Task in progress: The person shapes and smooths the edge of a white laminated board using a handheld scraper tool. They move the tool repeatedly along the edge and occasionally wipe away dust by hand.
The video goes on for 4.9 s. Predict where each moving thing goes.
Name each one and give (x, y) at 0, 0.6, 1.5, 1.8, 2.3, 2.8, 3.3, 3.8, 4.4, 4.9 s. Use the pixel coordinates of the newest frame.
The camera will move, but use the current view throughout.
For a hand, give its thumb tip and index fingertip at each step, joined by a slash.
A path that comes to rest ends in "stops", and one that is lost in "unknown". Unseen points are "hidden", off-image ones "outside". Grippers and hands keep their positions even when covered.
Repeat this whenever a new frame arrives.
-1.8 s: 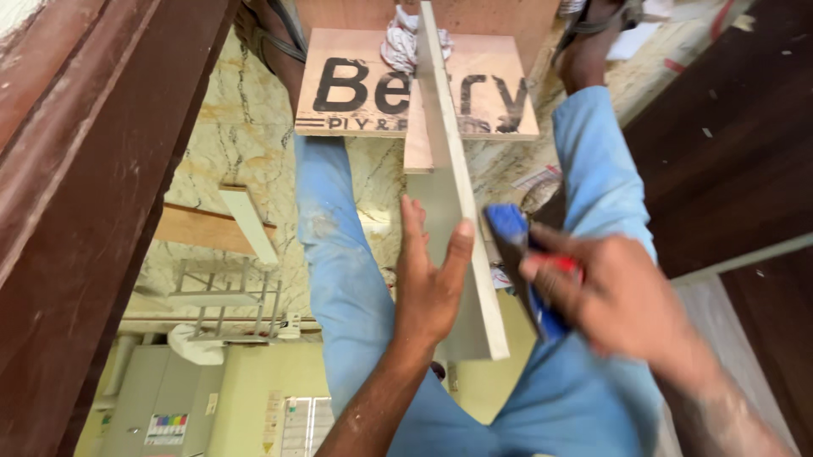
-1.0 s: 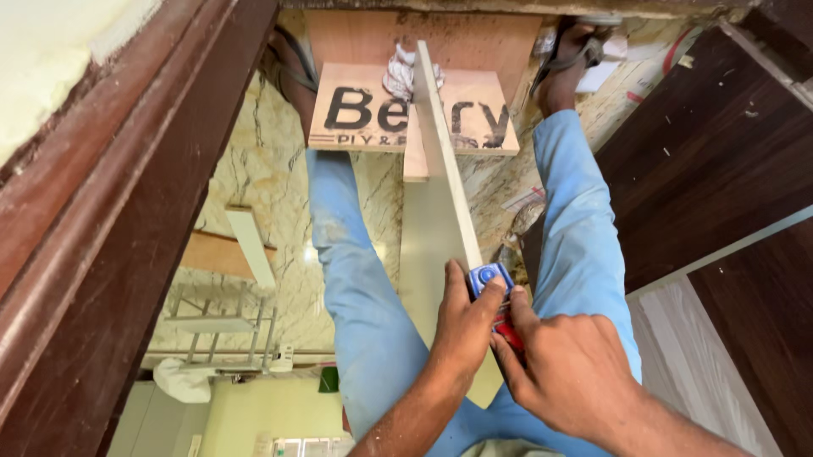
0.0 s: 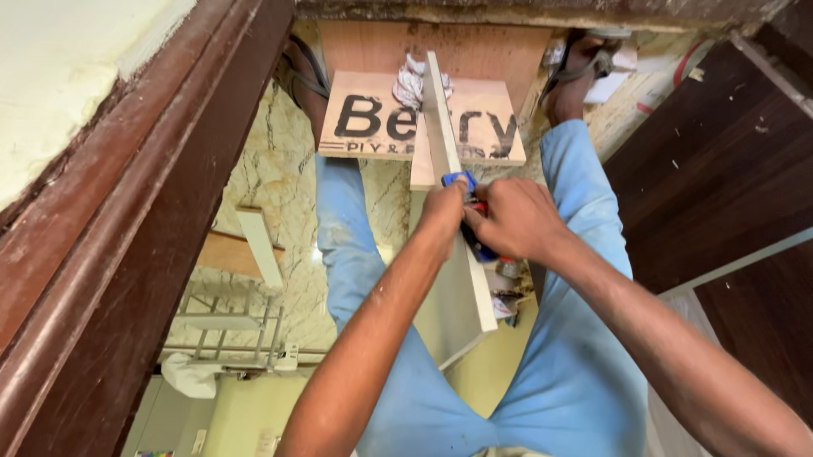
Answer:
blue and red hand plane: (473, 216) (483, 268) (462, 159) (489, 249) (481, 241) (484, 219) (472, 173) (456, 135) (460, 135) (463, 128)
left hand: (462, 173)/(471, 190) (468, 227)/(462, 215) (454, 132)/(464, 136) (470, 204)/(453, 192) (460, 198)/(449, 192) (474, 178)/(455, 177) (464, 148)/(468, 169) (445, 109)/(452, 124) (450, 103)/(454, 121) (457, 91)/(461, 101)
right hand: (465, 207)/(487, 209) (476, 266)/(493, 259) (447, 153)/(470, 165) (468, 235)/(484, 234) (465, 231)/(475, 221) (468, 208)/(487, 217) (458, 156)/(482, 177) (445, 124)/(468, 137) (444, 119)/(464, 123) (449, 115)/(463, 116)

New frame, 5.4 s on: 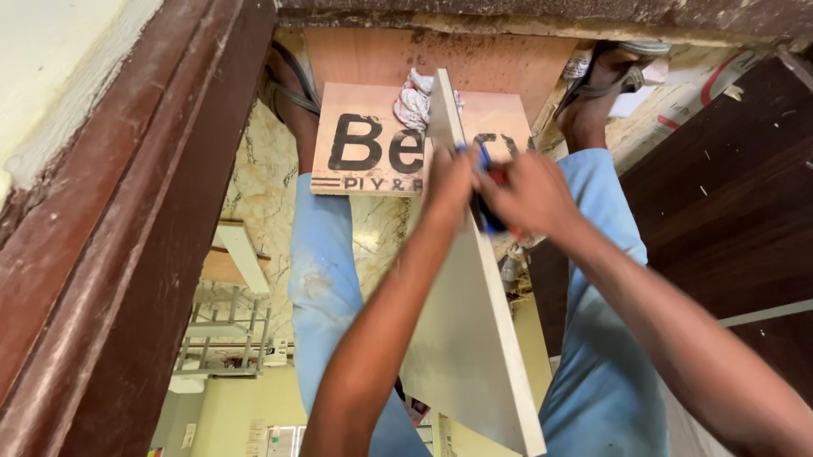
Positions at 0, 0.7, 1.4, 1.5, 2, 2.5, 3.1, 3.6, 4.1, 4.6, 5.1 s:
blue and red hand plane: (485, 187) (472, 179) (479, 201) (499, 279) (471, 165) (486, 253) (472, 247) (468, 179) (446, 106) (453, 119) (464, 182)
left hand: (474, 147)/(468, 157) (462, 145)/(458, 153) (465, 173)/(465, 178) (483, 226)/(450, 211) (461, 130)/(466, 138) (471, 198)/(464, 182) (461, 200)/(455, 187) (455, 152)/(453, 159) (432, 84)/(431, 105) (441, 89)/(437, 99) (456, 141)/(450, 162)
right hand: (477, 178)/(497, 196) (464, 181)/(484, 194) (468, 197)/(492, 216) (493, 276)/(504, 272) (462, 148)/(484, 174) (470, 250)/(490, 249) (458, 231)/(486, 239) (451, 166)/(475, 179) (430, 100)/(454, 110) (437, 106)/(463, 113) (450, 175)/(473, 192)

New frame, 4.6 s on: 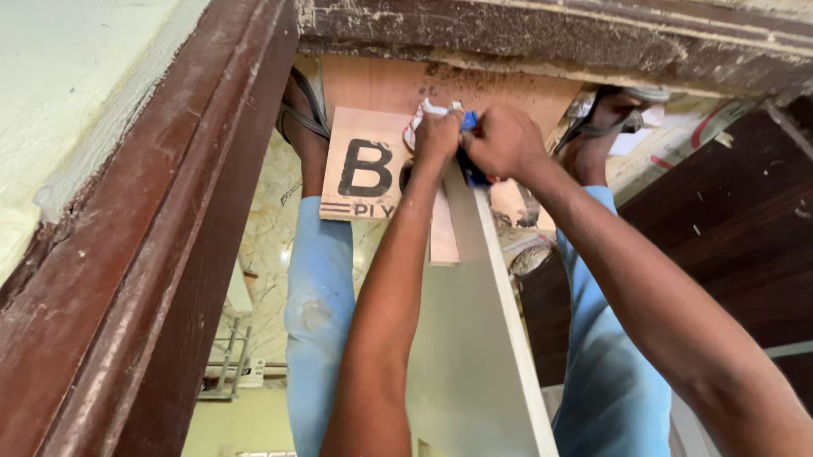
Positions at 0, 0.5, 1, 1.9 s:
blue and red hand plane: (473, 147) (481, 210) (495, 255) (480, 188)
left hand: (460, 117)/(453, 126) (472, 168)/(462, 187) (478, 213)/(473, 232) (466, 142)/(460, 167)
right hand: (462, 135)/(487, 144) (472, 204)/(493, 222) (486, 250)/(510, 265) (473, 178)/(491, 198)

